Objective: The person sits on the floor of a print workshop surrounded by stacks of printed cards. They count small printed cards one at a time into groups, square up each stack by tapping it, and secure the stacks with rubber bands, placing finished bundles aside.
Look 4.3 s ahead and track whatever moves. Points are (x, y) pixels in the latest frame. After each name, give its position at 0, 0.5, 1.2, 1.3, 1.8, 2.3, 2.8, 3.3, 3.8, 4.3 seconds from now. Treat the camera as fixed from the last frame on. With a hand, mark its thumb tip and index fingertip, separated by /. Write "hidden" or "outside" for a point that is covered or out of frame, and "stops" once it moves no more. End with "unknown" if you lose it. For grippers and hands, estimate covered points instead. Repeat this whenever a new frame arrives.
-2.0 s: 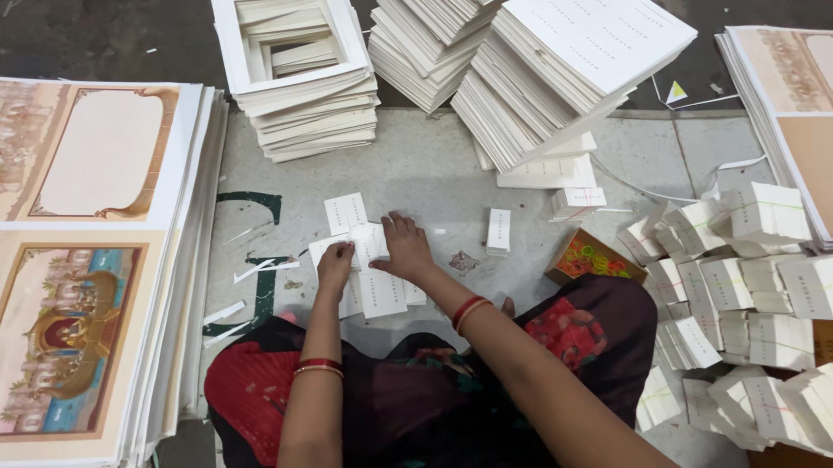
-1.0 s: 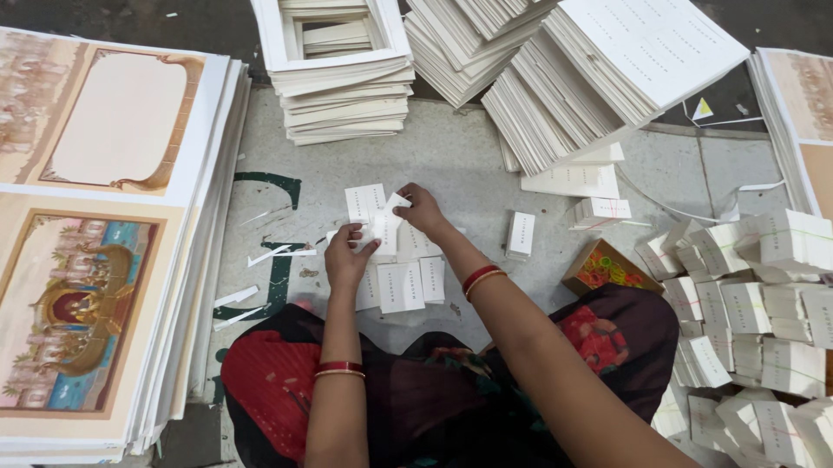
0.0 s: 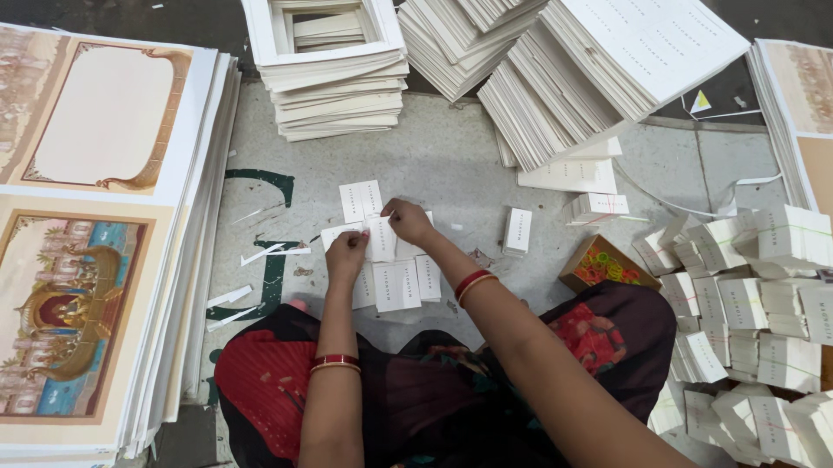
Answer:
stack of small white printed cards: (380, 238) (382, 235) (375, 238) (374, 238) (373, 235) (373, 238) (371, 231) (354, 240) stops
left hand: (370, 227)/(360, 230) (390, 240)/(362, 234) (385, 231)/(369, 238) (384, 232)/(367, 238) (385, 226)/(364, 229) (378, 227)/(371, 227) (389, 223)/(367, 230) (345, 216)/(331, 214) (366, 233)/(343, 219) (363, 242)/(340, 220)
right hand: (383, 215)/(375, 206) (393, 253)/(400, 211) (376, 273)/(395, 228) (376, 273)/(395, 228) (378, 274)/(396, 228) (380, 275)/(398, 228) (379, 277)/(395, 229) (380, 279)/(395, 231) (379, 263)/(383, 219) (356, 255)/(351, 211)

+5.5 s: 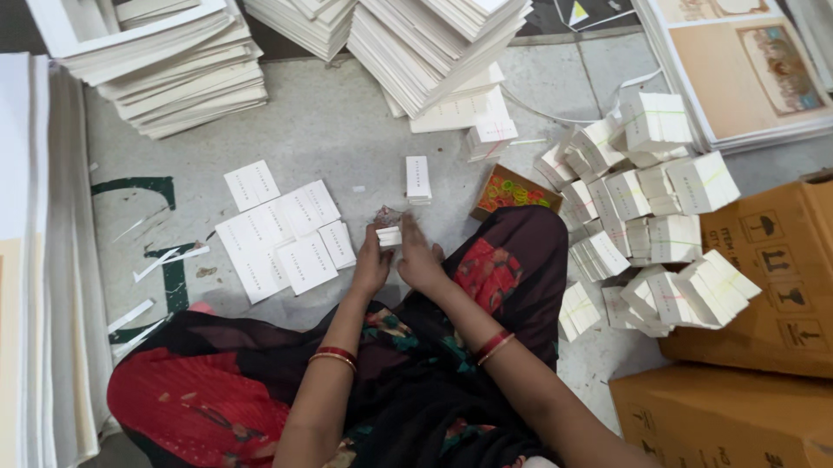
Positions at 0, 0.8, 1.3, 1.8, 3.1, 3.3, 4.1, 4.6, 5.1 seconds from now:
stack of small white printed cards: (389, 237) (392, 236) (389, 224) (453, 146) (407, 186) (406, 193) (387, 184) stops
small stack of white printed cards: (418, 178) (418, 178) (418, 178) (418, 178) (411, 188) (410, 195) hidden hidden hidden
left hand: (392, 248)/(381, 219) (387, 252)/(387, 226) (395, 237)/(380, 211) (385, 158)/(380, 152) (412, 169)/(417, 182) (415, 183)/(419, 186) (389, 216)/(378, 158) (363, 170)/(375, 164) (369, 172)/(381, 164)
right hand: (403, 256)/(402, 208) (400, 273)/(388, 235) (414, 231)/(415, 201) (458, 144)/(453, 141) (405, 183)/(408, 186) (406, 193)/(403, 188) (385, 219)/(396, 155) (383, 222)/(394, 161) (386, 223)/(397, 163)

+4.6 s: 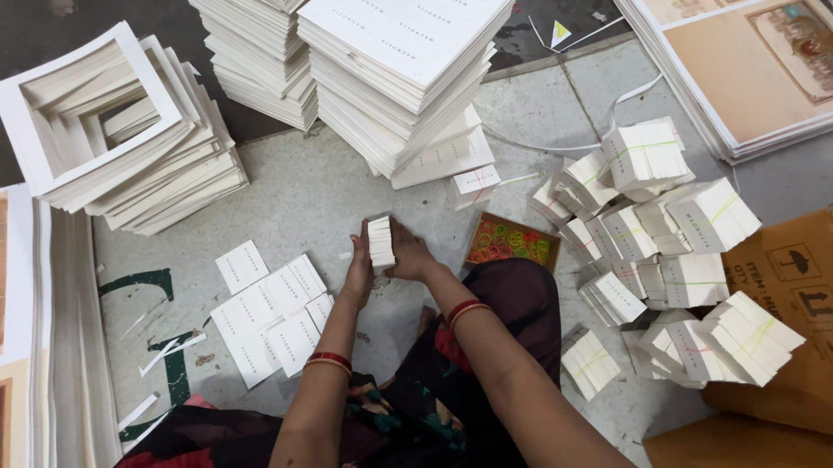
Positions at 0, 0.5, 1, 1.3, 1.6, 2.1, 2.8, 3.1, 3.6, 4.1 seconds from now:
stack of small white printed cards: (380, 242) (381, 243) (384, 239) (378, 241) (395, 246) (371, 259) (336, 336) (345, 346) (363, 352) (390, 350)
yellow rubber band: hidden hidden hidden hidden hidden hidden hidden hidden (511, 216) (392, 286)
left hand: (351, 234)/(367, 220) (357, 235)/(372, 220) (362, 228)/(377, 214) (399, 270)/(363, 211) (411, 275)/(390, 218) (381, 286)/(364, 244) (313, 343)/(341, 309) (321, 351)/(348, 318) (337, 363)/(370, 327) (388, 388)/(391, 302)
right hand: (382, 278)/(386, 215) (385, 278)/(389, 216) (390, 273)/(389, 215) (383, 271)/(381, 215) (402, 275)/(402, 217) (378, 300)/(372, 248) (500, 218)/(505, 207) (513, 233)/(508, 224) (510, 214)/(509, 214) (401, 287)/(398, 292)

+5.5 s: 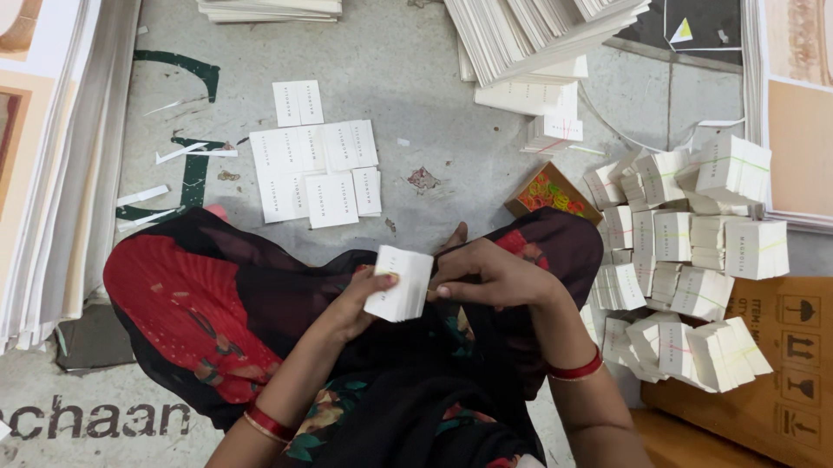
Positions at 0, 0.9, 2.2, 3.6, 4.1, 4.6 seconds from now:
stack of small white printed cards: (400, 283) (381, 319) (379, 310) (416, 275) stops
yellow rubber band: (428, 285) (426, 290) (418, 264) (427, 258) stops
left hand: (395, 280)/(412, 273) (361, 351)/(396, 276) (375, 342)/(382, 243) (434, 291)/(395, 239) (430, 291)/(388, 237) (430, 298)/(391, 239)
right hand: (439, 300)/(432, 299) (512, 236)/(429, 259) (438, 248)/(436, 269) (440, 258)/(447, 248) (448, 254)/(457, 243) (447, 243)/(450, 243)

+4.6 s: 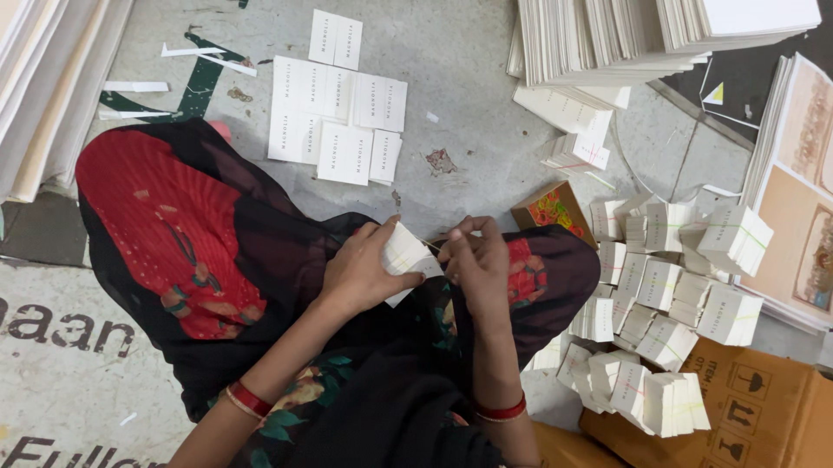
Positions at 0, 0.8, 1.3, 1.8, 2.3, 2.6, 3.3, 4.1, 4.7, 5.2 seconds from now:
stack of small white printed cards: (407, 257) (409, 244) (434, 248) (437, 245) (464, 194) (450, 140) (441, 140) (445, 131) (597, 332) (603, 311)
yellow rubber band: (433, 243) (391, 232) (416, 241) (432, 237) (451, 188) (446, 138) (438, 141) hidden hidden hidden
left hand: (422, 283)/(396, 212) (407, 289)/(415, 199) (420, 297)/(451, 202) (389, 234)/(393, 229) (416, 165)/(425, 142) (438, 113)/(446, 108) (442, 111)/(441, 106) (437, 78)/(453, 104) (294, 104)/(319, 111) (264, 98)/(269, 80)
right hand: (454, 233)/(457, 233) (431, 262)/(455, 206) (421, 297)/(453, 208) (426, 281)/(455, 210) (442, 223)/(487, 164) (426, 161)/(464, 107) (412, 169)/(464, 115) (414, 153)/(444, 110) (568, 331)/(614, 343) (564, 319)/(595, 314)

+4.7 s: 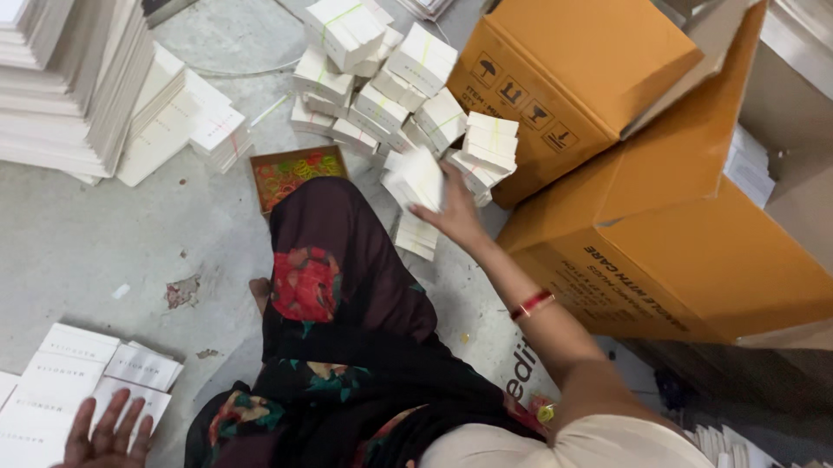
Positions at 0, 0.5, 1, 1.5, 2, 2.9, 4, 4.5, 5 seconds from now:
stack of small white printed cards: (415, 181) (395, 169) (401, 177) stops
thin stack of white printed cards: (128, 406) (128, 406) (128, 406) (136, 409) (138, 407) (125, 404) (131, 403) (139, 406) (132, 442)
left hand: (59, 444)/(91, 400) outside (126, 417)/(96, 444) (156, 386)/(136, 413) (164, 375)/(149, 402) (167, 367)/(145, 393) (174, 367)/(150, 389) (162, 380)/(169, 380) (164, 414)/(157, 430)
right hand: (408, 206)/(434, 163) (396, 206)/(399, 174) (166, 350)/(160, 308) (117, 383)/(68, 356) (125, 378)/(82, 353) (119, 370)/(77, 349) (103, 372)/(57, 363) (101, 366)/(63, 370) (102, 375)/(56, 377)

